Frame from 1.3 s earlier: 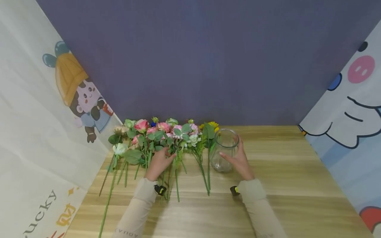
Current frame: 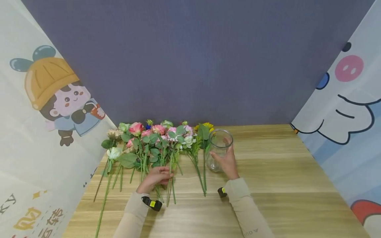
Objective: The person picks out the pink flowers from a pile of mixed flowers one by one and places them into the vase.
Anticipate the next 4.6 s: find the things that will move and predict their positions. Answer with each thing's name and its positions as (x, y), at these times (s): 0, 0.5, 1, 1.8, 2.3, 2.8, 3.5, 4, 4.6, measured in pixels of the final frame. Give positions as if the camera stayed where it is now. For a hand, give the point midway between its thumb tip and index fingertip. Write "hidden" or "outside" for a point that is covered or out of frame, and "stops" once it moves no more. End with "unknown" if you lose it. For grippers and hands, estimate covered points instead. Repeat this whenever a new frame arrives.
light pink peony stem: (176, 136) (176, 135) (178, 133) (177, 125) (178, 119) (186, 112) (208, 113) (226, 114) (231, 114)
left hand: (172, 174) (173, 173) (175, 171) (176, 164) (179, 159) (187, 155) (203, 156) (211, 157) (215, 156)
right hand: (220, 145) (219, 145) (220, 145) (223, 144) (232, 146) (231, 144) (208, 143) (216, 144) (220, 143)

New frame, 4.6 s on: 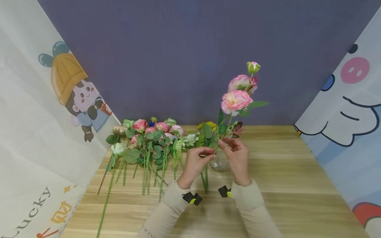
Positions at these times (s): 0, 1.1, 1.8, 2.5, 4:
light pink peony stem: (235, 112) (250, 108) (264, 100) (275, 92) (262, 98)
left hand: (218, 153) (201, 151) (184, 150) (174, 151) (165, 158)
right hand: (223, 141) (235, 133) (247, 124) (257, 115) (249, 119)

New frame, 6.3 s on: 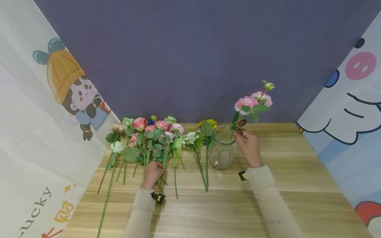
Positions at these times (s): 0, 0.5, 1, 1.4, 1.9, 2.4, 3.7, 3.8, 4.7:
light pink peony stem: (170, 135) (170, 134) (168, 131) (169, 128) (171, 123) (176, 118) (218, 117) (220, 117) (235, 116)
left hand: (165, 171) (165, 169) (165, 166) (168, 163) (169, 158) (175, 153) (206, 154) (207, 155) (213, 153)
right hand: (237, 133) (239, 132) (245, 134) (250, 134) (251, 140) (245, 144) (210, 144) (210, 144) (219, 141)

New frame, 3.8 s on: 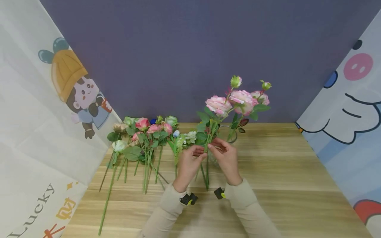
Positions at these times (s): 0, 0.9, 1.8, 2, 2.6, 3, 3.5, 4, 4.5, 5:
light pink peony stem: (221, 116) (236, 115) (263, 107) (268, 105) (282, 101) (289, 100) (300, 102) (294, 104) (281, 108) (274, 114)
left hand: (208, 153) (214, 152) (191, 147) (186, 147) (178, 152) (172, 153) (165, 154) (160, 156) (159, 157) (157, 158)
right hand: (211, 143) (220, 140) (242, 129) (245, 126) (255, 121) (260, 117) (269, 116) (265, 120) (255, 124) (249, 128)

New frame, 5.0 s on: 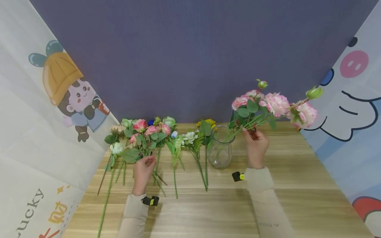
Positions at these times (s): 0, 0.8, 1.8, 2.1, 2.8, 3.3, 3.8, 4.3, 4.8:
light pink peony stem: (271, 114) (260, 121) (254, 123) stops
left hand: (156, 160) (155, 161) (147, 163) (147, 165) (146, 171) (147, 174) (145, 172) (148, 169) (149, 166)
right hand: (246, 128) (239, 135) (240, 140) (239, 140) (238, 139) (237, 137) (239, 137) (240, 140) (239, 143)

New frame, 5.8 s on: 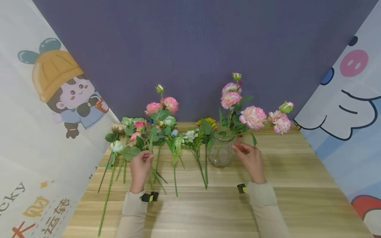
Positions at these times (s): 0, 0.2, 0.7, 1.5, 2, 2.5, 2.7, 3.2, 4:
coral pink peony stem: (158, 118) (161, 116) (175, 114) (203, 114) (214, 115) (219, 114) (220, 113) (227, 109) (252, 95)
left hand: (152, 154) (155, 153) (167, 151) (187, 151) (197, 152) (202, 152) (203, 152) (200, 152) (185, 151)
right hand: (236, 146) (234, 148) (223, 152) (209, 143) (203, 136) (206, 135) (207, 135) (213, 131) (234, 114)

